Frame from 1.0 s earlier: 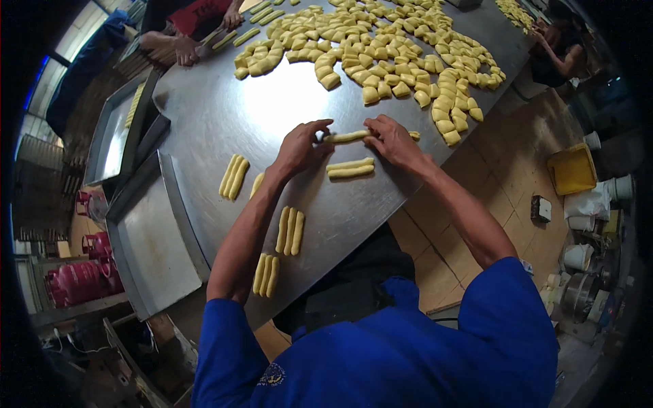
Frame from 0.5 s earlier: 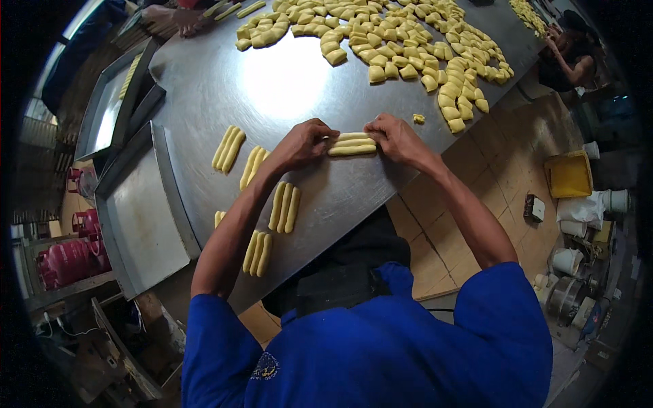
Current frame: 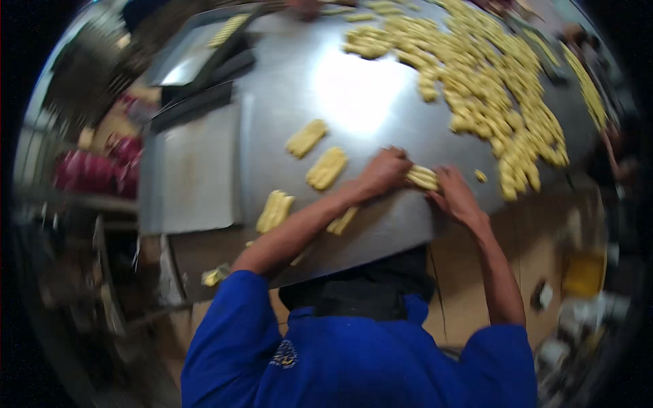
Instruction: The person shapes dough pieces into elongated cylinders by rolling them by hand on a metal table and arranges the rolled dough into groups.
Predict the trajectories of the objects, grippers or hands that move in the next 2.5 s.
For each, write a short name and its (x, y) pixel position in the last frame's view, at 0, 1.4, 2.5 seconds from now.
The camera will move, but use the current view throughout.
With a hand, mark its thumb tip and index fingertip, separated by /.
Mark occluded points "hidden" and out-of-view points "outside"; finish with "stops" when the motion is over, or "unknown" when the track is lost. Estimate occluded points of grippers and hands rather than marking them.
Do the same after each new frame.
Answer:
empty metal baking tray: (192, 168) (191, 175) (179, 178)
left hand: (411, 186)/(409, 170) (254, 205)/(242, 210) (254, 216)/(242, 209)
right hand: (431, 194)/(435, 169) (439, 190)/(447, 164) (433, 194)/(449, 166)

